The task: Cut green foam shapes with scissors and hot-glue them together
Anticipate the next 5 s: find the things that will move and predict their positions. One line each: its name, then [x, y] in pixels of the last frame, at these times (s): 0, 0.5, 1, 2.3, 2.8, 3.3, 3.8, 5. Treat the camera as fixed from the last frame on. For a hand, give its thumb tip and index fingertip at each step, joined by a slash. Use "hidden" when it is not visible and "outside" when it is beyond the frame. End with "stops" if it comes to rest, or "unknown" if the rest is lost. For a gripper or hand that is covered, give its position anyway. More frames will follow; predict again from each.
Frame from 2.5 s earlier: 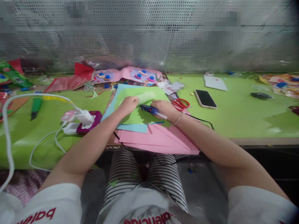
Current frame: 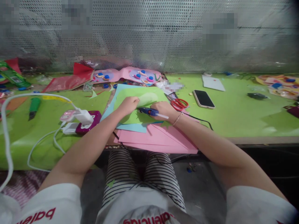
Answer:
pale green rounded cutout: [147, 98] [147, 98] [147, 98] [144, 95] [141, 89] [128, 76] [123, 72] [128, 72]
left hand: [139, 100]/[134, 105] [139, 100]/[134, 104] [139, 99]/[134, 104] [135, 96]/[131, 101] [131, 93]/[132, 97] [123, 82]/[125, 81] [118, 79]/[121, 78] [122, 81]/[124, 79]

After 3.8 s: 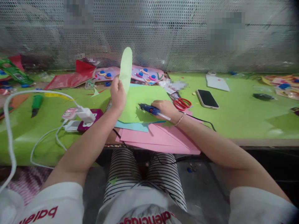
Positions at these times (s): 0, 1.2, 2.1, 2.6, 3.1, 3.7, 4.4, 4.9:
pale green rounded cutout: [126, 70] [131, 70] [130, 68] [136, 73] [140, 79] [140, 77] [132, 65] [116, 58]
left hand: [120, 77]/[124, 76] [124, 79]/[127, 78] [123, 80]/[126, 76] [129, 81]/[131, 78] [132, 84]/[136, 83] [131, 84]/[135, 82] [124, 78]/[126, 73] [111, 72]/[114, 67]

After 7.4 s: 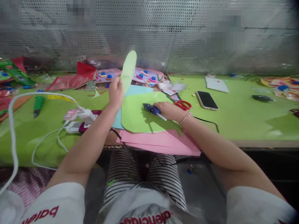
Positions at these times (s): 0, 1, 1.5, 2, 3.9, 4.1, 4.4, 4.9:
pale green rounded cutout: [128, 71] [141, 104] [146, 103] stops
green rounded-square sheet: [145, 113] [146, 116] [146, 116] [146, 116] hidden hidden [126, 78] [126, 78]
left hand: [122, 77]/[125, 79] [127, 93]/[129, 93] [123, 100]/[125, 97] [121, 89]/[122, 92] unknown

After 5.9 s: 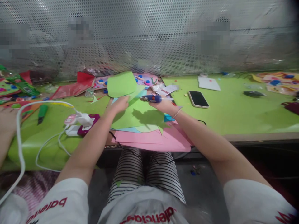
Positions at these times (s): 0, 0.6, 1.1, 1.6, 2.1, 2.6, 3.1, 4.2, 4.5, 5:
blue hot glue gun: [152, 98] [153, 98] [156, 96] [156, 97] [156, 96] [155, 98] [151, 101] [159, 98] stops
pale green rounded cutout: [135, 95] [121, 79] [132, 90] [130, 95] [131, 97] [127, 92] stops
left hand: [129, 103]/[131, 99] [117, 89]/[120, 87] [124, 96]/[128, 94] [121, 98]/[125, 95] [124, 106]/[128, 105] [125, 96]/[126, 99] [125, 94]/[126, 95] [128, 90]/[129, 93] stops
right hand: [150, 103]/[152, 103] [150, 104]/[152, 106] [151, 103]/[158, 105] [151, 103]/[155, 106] [152, 102]/[157, 105] [151, 104]/[156, 106] [148, 108]/[152, 110] [159, 104]/[162, 106] [158, 106]/[160, 106] [157, 106]/[161, 107]

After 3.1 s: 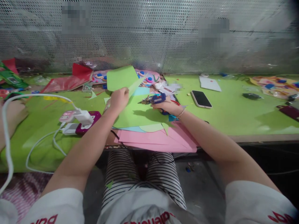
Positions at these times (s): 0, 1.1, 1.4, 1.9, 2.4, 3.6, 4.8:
blue hot glue gun: [156, 100] [165, 96] [165, 96] [164, 98] [158, 95] hidden [150, 109]
pale green rounded cutout: [135, 86] [143, 88] [144, 88] [142, 87] [140, 86] [142, 92] [141, 90]
left hand: [127, 90]/[128, 92] [132, 86]/[132, 90] [132, 87]/[132, 89] [132, 86]/[132, 89] [128, 83]/[130, 87] [129, 94]/[133, 91] [127, 95]/[126, 94]
right hand: [151, 106]/[156, 108] [165, 103]/[168, 105] [165, 104]/[165, 105] [163, 105]/[167, 106] [154, 102]/[155, 102] unknown

